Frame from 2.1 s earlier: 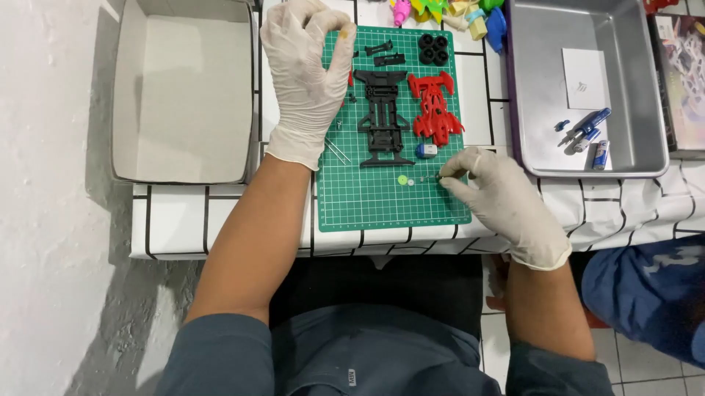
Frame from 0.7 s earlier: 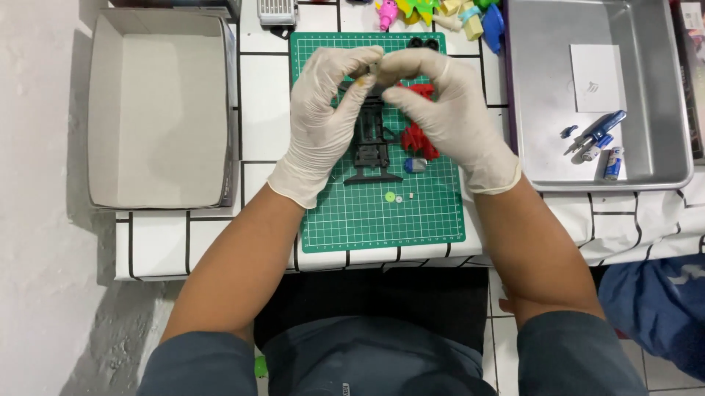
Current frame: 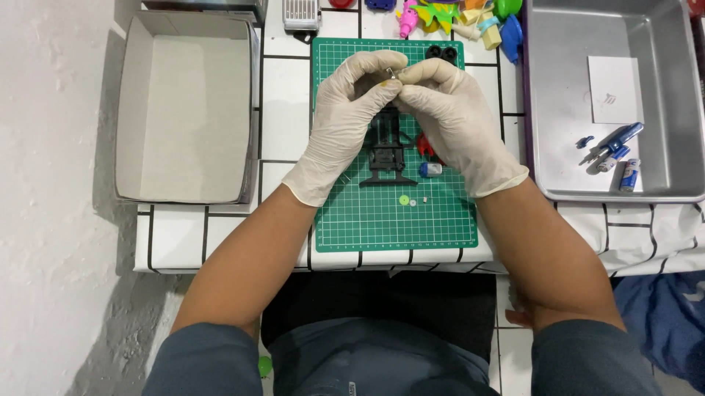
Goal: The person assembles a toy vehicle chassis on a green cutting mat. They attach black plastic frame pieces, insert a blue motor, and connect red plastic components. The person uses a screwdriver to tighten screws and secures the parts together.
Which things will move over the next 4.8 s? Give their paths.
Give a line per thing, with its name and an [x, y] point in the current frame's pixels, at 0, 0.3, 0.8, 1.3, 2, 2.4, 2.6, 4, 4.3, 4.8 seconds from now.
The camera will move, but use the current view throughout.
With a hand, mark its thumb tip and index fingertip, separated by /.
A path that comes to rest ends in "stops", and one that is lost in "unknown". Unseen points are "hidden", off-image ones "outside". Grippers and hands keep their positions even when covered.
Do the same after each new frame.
tiny metal contact piece: [393, 74] [406, 77] [405, 77] [406, 80] [398, 92] [381, 106] [380, 106] hidden hidden hidden
left hand: [399, 83]/[402, 64] [401, 85]/[406, 64] [395, 84]/[400, 76] [399, 87]/[404, 79] [386, 87]/[391, 67] [369, 95]/[368, 80] [372, 96]/[370, 79] [339, 51]/[345, 37] [381, 72]/[383, 61] [386, 79]/[389, 74]
right hand: [401, 90]/[405, 81] [412, 80]/[414, 72] [413, 78]/[411, 75] [413, 80]/[412, 80] [403, 93]/[406, 96] [385, 107]/[393, 109] [385, 107]/[392, 109] [359, 109]/[361, 105] [388, 76]/[390, 71] [394, 82]/[392, 78]

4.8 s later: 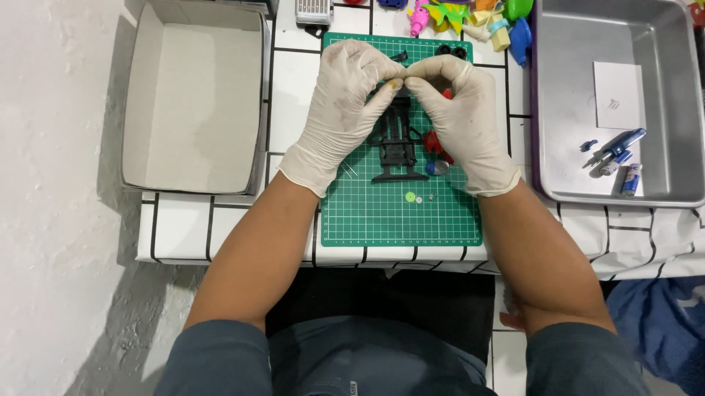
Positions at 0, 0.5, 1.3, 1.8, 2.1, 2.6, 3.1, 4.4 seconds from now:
black plastic toy car chassis: [398, 132] [398, 132] [393, 131] [394, 130] [396, 133] [399, 119] [400, 109] [404, 112]
left hand: [401, 76]/[405, 71] [390, 91]/[383, 51] [386, 102]/[381, 50] [387, 102]/[368, 85] [390, 110]/[371, 86] [396, 82]/[376, 25] [404, 76]/[401, 74] [406, 82]/[404, 72]
right hand: [408, 80]/[406, 75] [408, 98]/[408, 96] [405, 100]/[408, 98] [403, 99]/[409, 98] [405, 102]/[410, 101] [416, 88]/[417, 87] [424, 76]/[427, 76] [421, 72]/[421, 68]

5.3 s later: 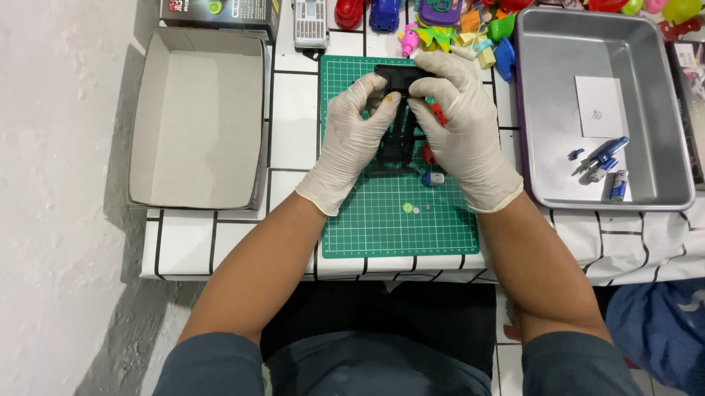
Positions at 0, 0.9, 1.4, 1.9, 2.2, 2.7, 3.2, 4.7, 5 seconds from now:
black plastic toy car chassis: [399, 123] [397, 122] [397, 124] [386, 112] [369, 99] [352, 87] [363, 97] [393, 122] [395, 123]
flat black plastic cover piece: hidden hidden hidden [401, 99] [401, 99] [401, 99] [412, 73] [435, 82] [427, 83]
left hand: [396, 96]/[398, 95] [396, 93]/[399, 93] [396, 93]/[401, 91] [379, 82]/[378, 85] [356, 69]/[354, 77] [336, 62]/[334, 51] [347, 66]/[346, 62] [387, 92]/[388, 81] [389, 93]/[382, 77]
right hand: [409, 94]/[413, 88] [408, 95]/[411, 85] [408, 96]/[410, 85] [487, 54]/[479, 57] [526, 45]/[515, 79] [427, 88]/[425, 78] [412, 77]/[411, 71] [434, 98]/[437, 75] [428, 102]/[428, 80]

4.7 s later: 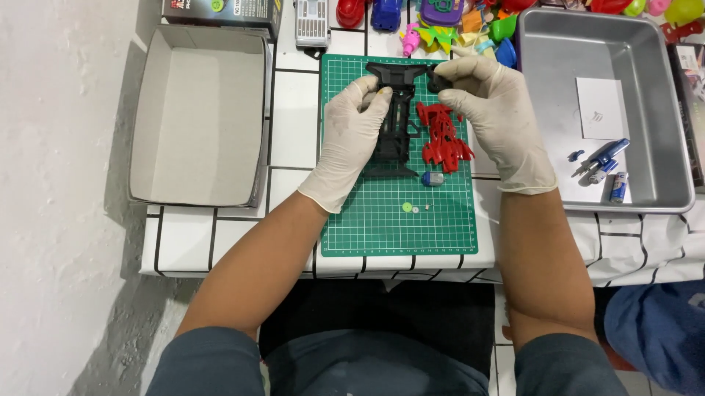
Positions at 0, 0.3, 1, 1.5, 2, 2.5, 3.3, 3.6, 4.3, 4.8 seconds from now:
black plastic toy car chassis: [394, 121] [397, 123] [399, 121] [400, 122] [397, 118] [400, 111] [398, 110] [401, 110] [409, 113] [411, 108]
flat black plastic cover piece: [436, 81] [429, 82] [409, 86] [406, 88] hidden hidden hidden hidden hidden hidden
left hand: [388, 91]/[389, 80] [391, 93]/[384, 76] [381, 83]/[390, 76] [391, 85]/[397, 75] [387, 87]/[378, 69] [388, 97]/[378, 73] [378, 94]/[379, 76] [387, 92]/[390, 75] [399, 101]/[398, 81] [401, 96]/[407, 75]
right hand: [436, 98]/[439, 74] [429, 101]/[430, 79] [412, 96]/[412, 81] [412, 97]/[409, 80] [413, 92]/[423, 70] [421, 91]/[425, 80] [410, 95]/[417, 84] [414, 97]/[417, 86] [415, 99]/[420, 91] [431, 87]/[426, 75]

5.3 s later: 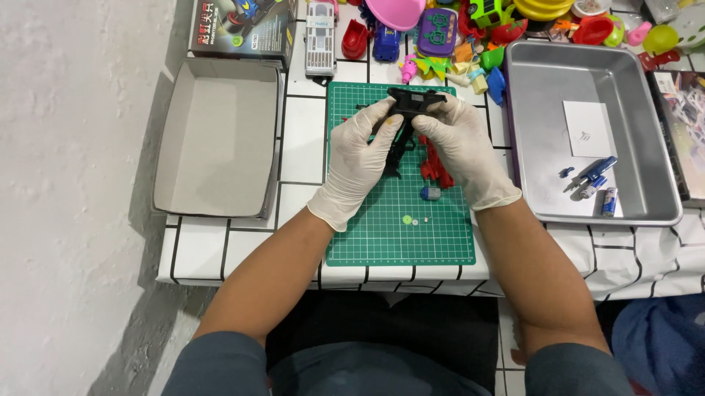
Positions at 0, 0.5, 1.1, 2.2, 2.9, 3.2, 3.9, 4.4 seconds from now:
black plastic toy car chassis: [402, 132] [408, 139] [401, 148] [400, 138] [399, 143] stops
left hand: [398, 116]/[396, 100] [395, 112]/[398, 96] [400, 118]/[397, 118] [395, 108]/[394, 107] [395, 112]/[394, 105] stops
right hand: [412, 119]/[417, 109] [415, 110]/[415, 106] [407, 122]/[412, 125] [410, 117]/[413, 107] [407, 130]/[404, 96] [407, 127]/[405, 101] [409, 125]/[405, 109] [413, 122]/[409, 107]

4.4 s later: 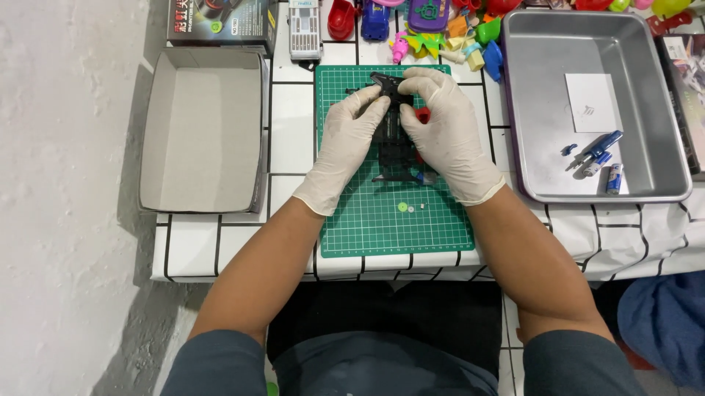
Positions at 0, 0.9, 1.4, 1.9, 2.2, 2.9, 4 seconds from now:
black plastic toy car chassis: [393, 130] [381, 146] stops
black toy wheel: hidden hidden [440, 89] [440, 86] [443, 86] [394, 101] [389, 103]
thin metal axle: hidden [345, 185] [345, 185] [353, 162] [358, 147] [374, 99] [376, 107]
left hand: [386, 100]/[385, 85] [340, 154]/[346, 158] [334, 181]/[337, 181] [311, 176]/[326, 182] [316, 171]/[325, 180] [364, 101]/[373, 95] [368, 106]/[377, 99]
right hand: [405, 105]/[400, 90] [392, 120]/[388, 108] [464, 88]/[452, 83] [436, 91]/[445, 82] [440, 89]/[446, 82] [396, 108]/[393, 87] [392, 111]/[386, 90]

